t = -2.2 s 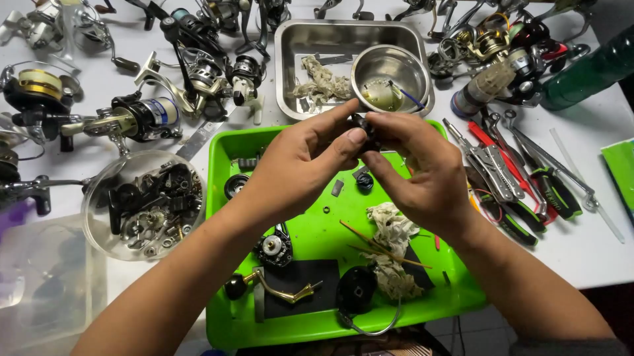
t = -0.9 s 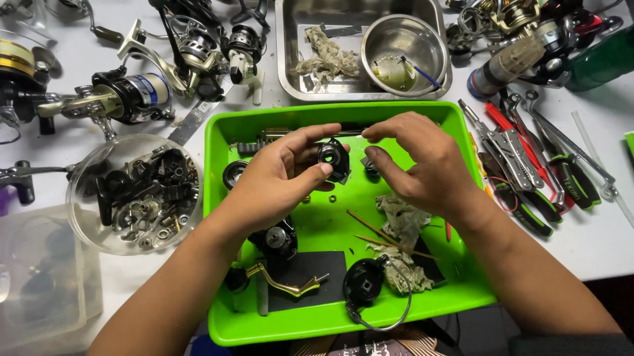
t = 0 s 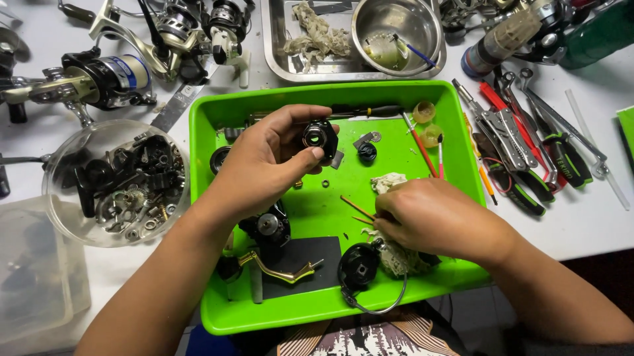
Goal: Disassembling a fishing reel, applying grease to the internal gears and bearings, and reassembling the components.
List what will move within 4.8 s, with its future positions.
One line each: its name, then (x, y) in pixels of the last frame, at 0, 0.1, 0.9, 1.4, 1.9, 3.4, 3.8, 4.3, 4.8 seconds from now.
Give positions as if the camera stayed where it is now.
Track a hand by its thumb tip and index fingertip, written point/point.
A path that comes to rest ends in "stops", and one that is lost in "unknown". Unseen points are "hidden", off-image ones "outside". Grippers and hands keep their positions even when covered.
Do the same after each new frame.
black round bearing housing: (319, 139) (319, 139) (326, 147) (328, 150) (328, 152) (328, 149) (328, 147) (327, 148) (323, 143)
thin wooden stick: (365, 213) (363, 212) (388, 109) (380, 128) (376, 145) (386, 172) (388, 164) (386, 174) (385, 151)
left hand: (321, 151)/(329, 115) (321, 151)/(329, 115) (329, 161)/(335, 119) (333, 166)/(335, 124) (336, 167)/(338, 123) (335, 168)/(338, 128) (338, 165)/(338, 127) (335, 167)/(334, 126) (334, 161)/(334, 121)
right hand: (379, 225)/(398, 221) (381, 222)/(398, 221) (350, 136)/(356, 122) (343, 145)/(346, 132) (342, 148)/(341, 143) (343, 163)/(341, 165) (347, 158)/(346, 159) (346, 159)/(342, 157) (346, 154)/(346, 149)

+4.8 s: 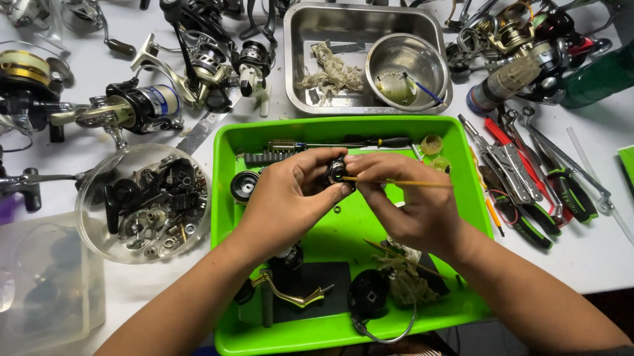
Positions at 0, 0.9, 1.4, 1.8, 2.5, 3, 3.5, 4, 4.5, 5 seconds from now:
black round bearing housing: (338, 172) (325, 165) (330, 171) stops
thin wooden stick: (396, 182) (403, 161) (385, 168) (382, 176) (391, 200) (388, 189) (394, 186) (392, 198) (402, 201) (394, 196)
left hand: (348, 190)/(349, 152) (335, 178)/(341, 145) (338, 182)/(345, 150) (341, 183)/(345, 153) (343, 189)/(346, 157) (340, 185)/(346, 157) (341, 185)/(348, 160) (340, 181)/(343, 157) (343, 183)/(349, 156) (345, 185)/(352, 156)
right hand: (360, 184)/(360, 180) (395, 168)/(383, 153) (353, 175)/(352, 166) (351, 174)/(349, 169) (347, 180)/(342, 181) (350, 183)/(350, 183) (354, 179)/(357, 180) (352, 180)/(349, 183) (352, 180)/(349, 182) (345, 181)/(344, 181)

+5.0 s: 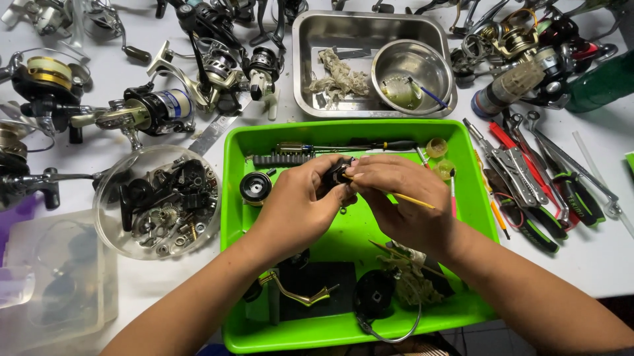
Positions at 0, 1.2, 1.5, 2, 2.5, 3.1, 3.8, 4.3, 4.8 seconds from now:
black round bearing housing: (339, 175) (344, 174) (372, 196) (368, 219) (369, 208) stops
thin wooden stick: (397, 195) (387, 202) (390, 207) (396, 218) stops
small metal ball bearing: hidden hidden hidden hidden (365, 166) (363, 168) (358, 177) (371, 174) (385, 170)
left hand: (350, 185)/(358, 158) (357, 186)/(357, 163) (364, 220)/(381, 192) (351, 159)/(351, 133) (361, 145)/(365, 120) (358, 177)/(360, 166) (351, 179)/(358, 179) (376, 177)/(381, 177) (373, 178)/(379, 174)
right hand: (350, 181)/(350, 180) (399, 224)/(403, 207) (374, 212)/(364, 170) (379, 231)/(364, 212) (378, 170)/(349, 148) (370, 173)/(364, 136) (352, 181)/(351, 172) (372, 172)/(373, 170) (377, 173)/(381, 164)

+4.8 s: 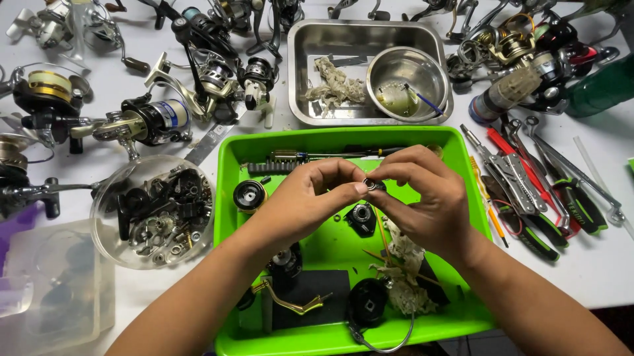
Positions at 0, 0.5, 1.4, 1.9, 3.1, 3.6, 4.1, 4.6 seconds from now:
small metal ball bearing: (371, 184) (364, 182) (389, 124) (398, 103) stops
crumpled white tissue: (404, 247) (404, 247) (404, 247) (404, 247) hidden hidden (422, 264) (390, 252)
left hand: (364, 189)/(370, 185) (349, 176)/(355, 175) (307, 143)/(312, 104) (300, 132)/(290, 84) (418, 249)/(438, 147) (416, 243)/(436, 176) (273, 254)/(272, 239) (261, 276)/(257, 257)
right hand: (366, 185)/(371, 175) (362, 189)/(359, 171) (444, 46)/(444, 29) (408, 235)/(410, 211) (383, 184)/(403, 189) (396, 204)/(427, 219) (417, 250)/(421, 237) (419, 249)/(418, 241)

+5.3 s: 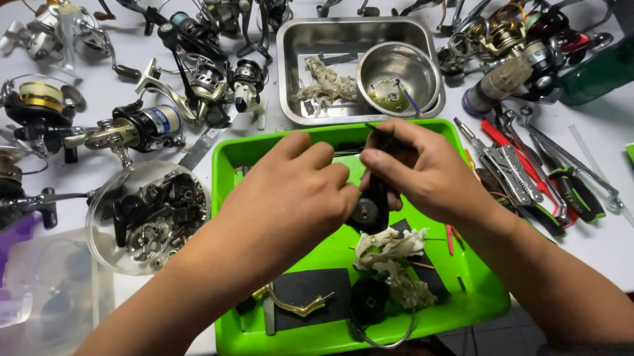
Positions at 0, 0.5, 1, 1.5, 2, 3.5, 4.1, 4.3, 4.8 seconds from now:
black reel body with gear: (368, 210) (367, 154) (354, 180) (353, 187) (354, 186) (340, 159) (347, 175) (352, 179) (359, 183)
left hand: (337, 191)/(337, 196) (322, 148)/(316, 107) (319, 157)/(326, 159) (326, 166)/(328, 174) (326, 168)/(330, 170) (329, 176)/(327, 155) (336, 188)/(334, 167) (337, 194)/(338, 165) (326, 176)/(325, 188)
right hand: (365, 156)/(370, 159) (401, 106)/(399, 118) (372, 129)/(376, 138) (368, 137)/(373, 145) (368, 135)/(373, 146) (345, 171)/(353, 155) (340, 194)/(334, 151) (344, 193)/(345, 165) (350, 201)/(346, 167)

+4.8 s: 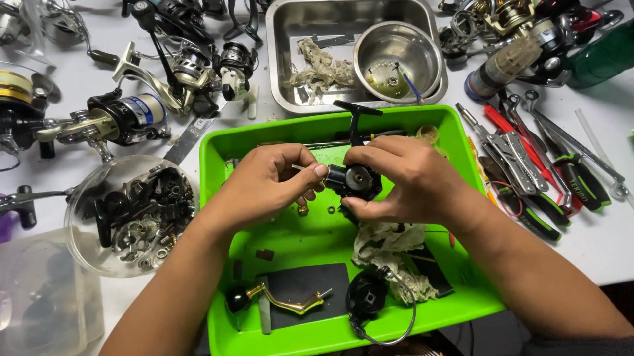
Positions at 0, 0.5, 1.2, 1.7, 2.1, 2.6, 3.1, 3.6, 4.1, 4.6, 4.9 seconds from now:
crumpled white tissue: (388, 241) (388, 241) (388, 241) (388, 241) (388, 241) (375, 248) (435, 222) (455, 221) (423, 249) (419, 259) (413, 266)
black reel body with gear: (358, 178) (359, 177) (357, 177) (350, 184) (340, 163) (331, 151) (323, 139) (314, 130) (304, 120) (295, 122) (295, 124)
left hand: (323, 171)/(321, 183) (320, 180)/(323, 174) (319, 180)/(324, 173) (331, 195)/(342, 167) (326, 180)/(330, 144) (318, 166)/(321, 134) (310, 155)/(311, 124) (306, 147)/(307, 126) (297, 137)/(287, 108) (293, 141)/(283, 134) (294, 139)/(291, 132)
right hand: (348, 197)/(344, 160) (349, 195)/(347, 160) (349, 195)/(345, 159) (341, 199)/(335, 163) (378, 201)/(374, 158) (392, 255)/(386, 247) (464, 216)/(441, 202) (462, 212)/(462, 211) (448, 262)/(421, 234) (434, 265)/(431, 256) (446, 270)/(418, 247)

